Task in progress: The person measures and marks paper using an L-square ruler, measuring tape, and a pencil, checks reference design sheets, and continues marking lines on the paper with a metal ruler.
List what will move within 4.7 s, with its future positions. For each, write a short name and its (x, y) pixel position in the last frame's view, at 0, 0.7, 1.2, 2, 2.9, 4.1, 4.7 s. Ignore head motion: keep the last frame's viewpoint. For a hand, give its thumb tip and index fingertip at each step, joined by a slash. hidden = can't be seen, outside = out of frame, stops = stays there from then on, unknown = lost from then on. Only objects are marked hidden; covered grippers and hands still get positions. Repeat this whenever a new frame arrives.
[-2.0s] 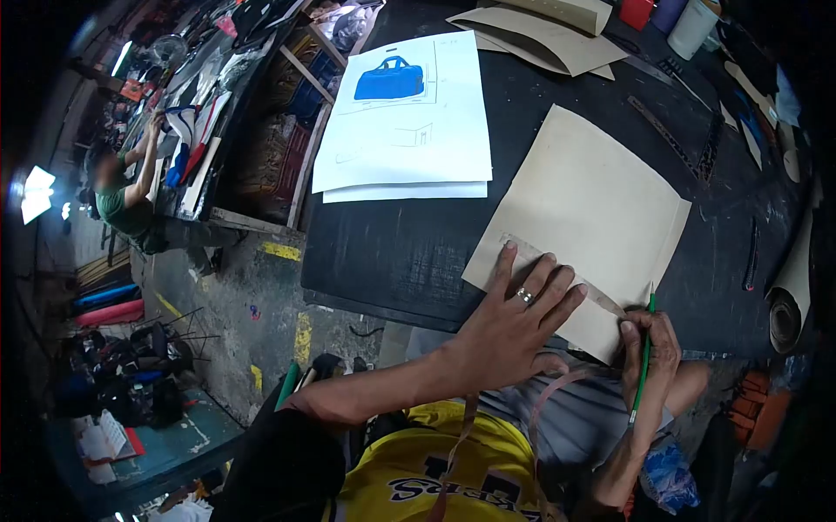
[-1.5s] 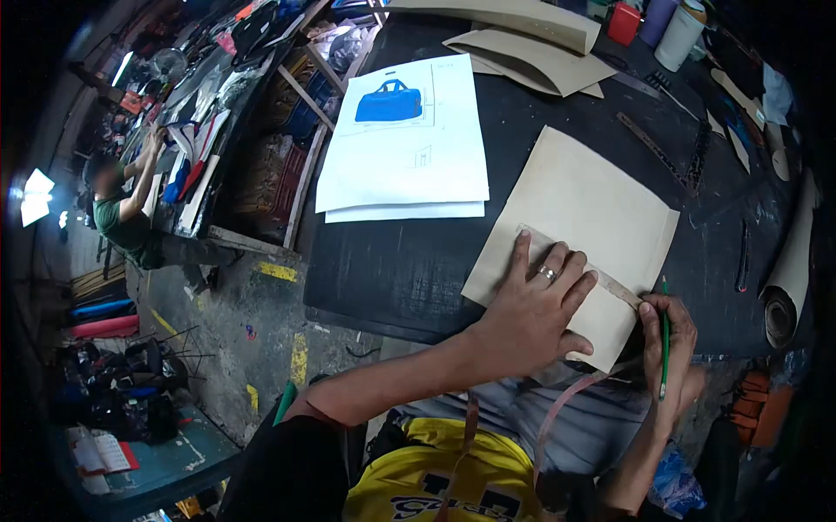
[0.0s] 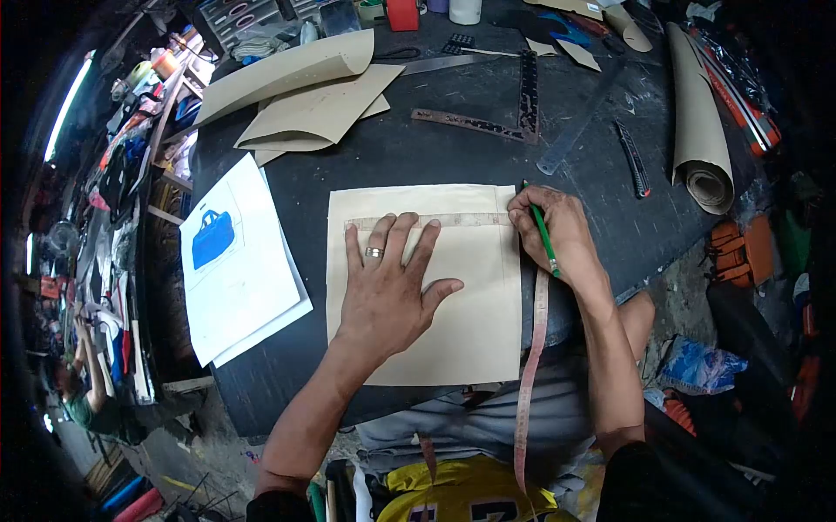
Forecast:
green pencil: (541, 228) (540, 228) (542, 229) (542, 230) (369, 164) (374, 167) (496, 242)
pink measuring tape: (512, 222) (512, 221) (512, 221) (511, 220) (499, 222) (499, 221) (463, 220)
right hand: (521, 214)/(521, 212) (520, 213)/(521, 210) (521, 213)/(520, 210) (524, 214)/(522, 208) (340, 190)/(354, 201) (345, 194)/(357, 203) (474, 207)/(465, 191)

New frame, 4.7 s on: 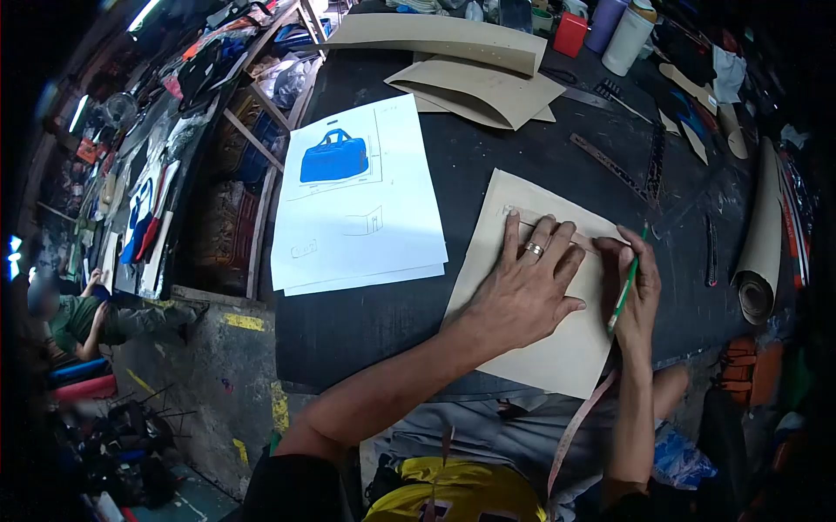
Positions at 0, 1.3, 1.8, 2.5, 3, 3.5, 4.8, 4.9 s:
tan pattern paper sheet: (542, 283) (609, 289) (578, 293) (560, 297) (565, 278) (564, 278) (587, 284) (587, 284)
green pencil: (628, 279) (638, 378) (674, 282) (678, 352) (688, 365) (701, 368) (567, 464) (562, 462)
pink measuring tape: (607, 251) (702, 332) (700, 323) (707, 373) (646, 492) stops
long straight steel ruler: (700, 209) (700, 209) (700, 209) (714, 268) (710, 282) (712, 280) (605, 294) (605, 293)
left hand: (582, 301)/(572, 250) (597, 344)/(588, 300) (556, 315)/(560, 273) (548, 287)/(568, 242) (594, 250)/(581, 200) (598, 231)/(589, 199) (586, 219)/(583, 187) (585, 219)/(584, 187)
right hand: (627, 245)/(616, 227) (620, 365)/(628, 333) (677, 266)/(675, 250) (673, 339)/(686, 327) (690, 360)/(699, 352) (692, 361)/(697, 364) (557, 442)/(570, 452) (552, 441)/(566, 450)

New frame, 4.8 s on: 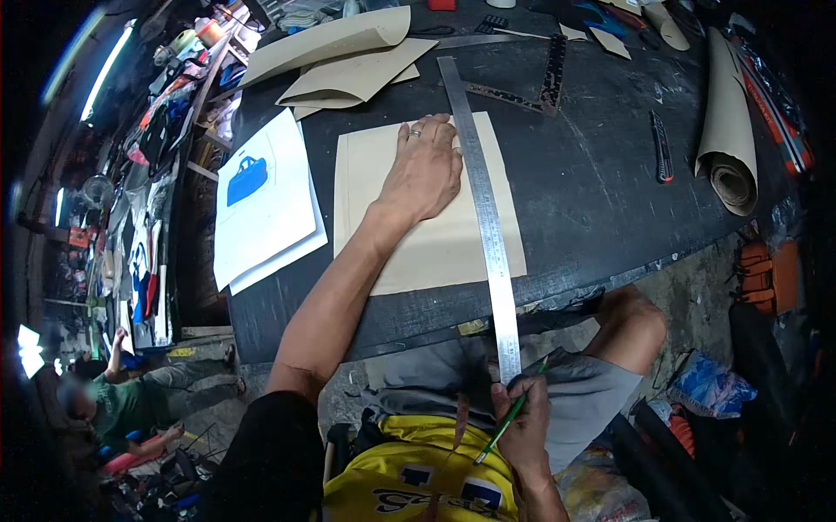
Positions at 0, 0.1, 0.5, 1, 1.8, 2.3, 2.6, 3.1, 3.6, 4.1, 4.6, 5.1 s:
green pencil: (512, 411) (505, 410) (496, 405) (491, 402) (518, 363) (514, 318) (511, 324) (518, 323) stops
long straight steel ruler: (487, 215) (486, 214) (497, 206) (478, 203) (473, 192) (475, 190) (480, 206) (491, 209) (500, 209) (500, 209) (494, 188) (498, 191)
right hand: (495, 387)/(514, 397) (488, 386)/(508, 396) (478, 381)/(495, 387) (472, 382)/(486, 389) (476, 365)/(509, 340) (491, 317)/(506, 295) (491, 315)/(499, 298) (510, 310)/(508, 295) (512, 309)/(511, 292) (512, 312)/(510, 292) (510, 311)/(509, 297) (508, 311)/(510, 302)

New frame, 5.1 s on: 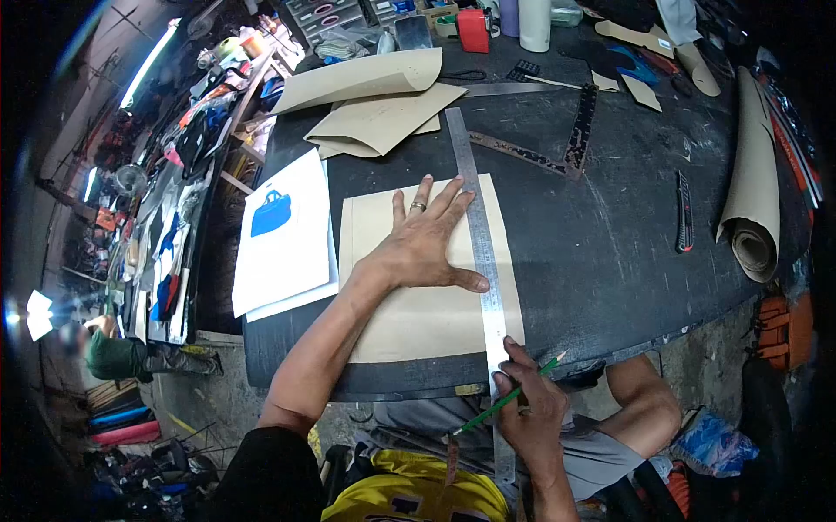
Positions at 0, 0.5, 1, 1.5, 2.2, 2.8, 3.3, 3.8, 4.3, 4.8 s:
green pencil: (508, 397) (508, 396) (507, 397) (505, 397) (507, 396) (506, 396) (507, 394) (509, 394) (584, 307) (540, 203)
right hand: (503, 379)/(506, 371) (503, 379)/(505, 371) (503, 379)/(505, 371) (504, 379)/(504, 370) (504, 379)/(506, 367) (496, 381)/(505, 372) (489, 381)/(505, 369) (491, 384)/(506, 367) (553, 273)/(553, 266) (509, 191)/(510, 188)

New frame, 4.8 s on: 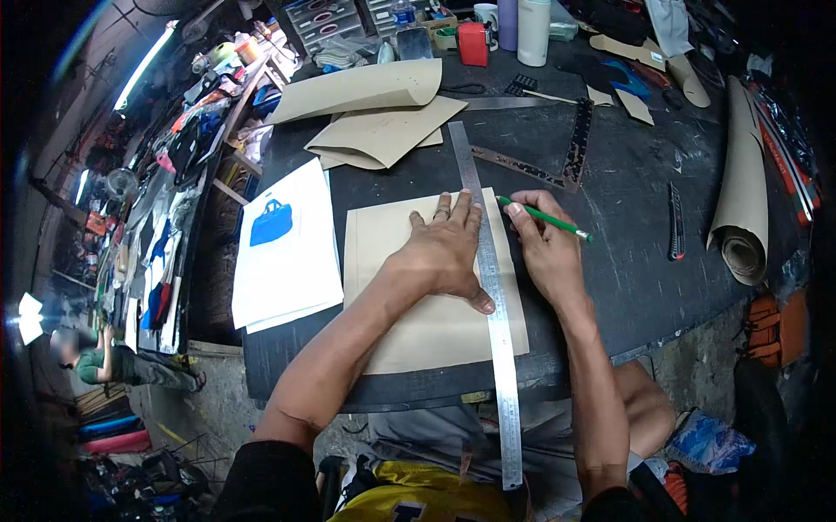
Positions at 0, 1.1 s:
green pencil: (543, 217) (541, 250)
right hand: (515, 205)/(514, 203) (510, 250)/(513, 246)

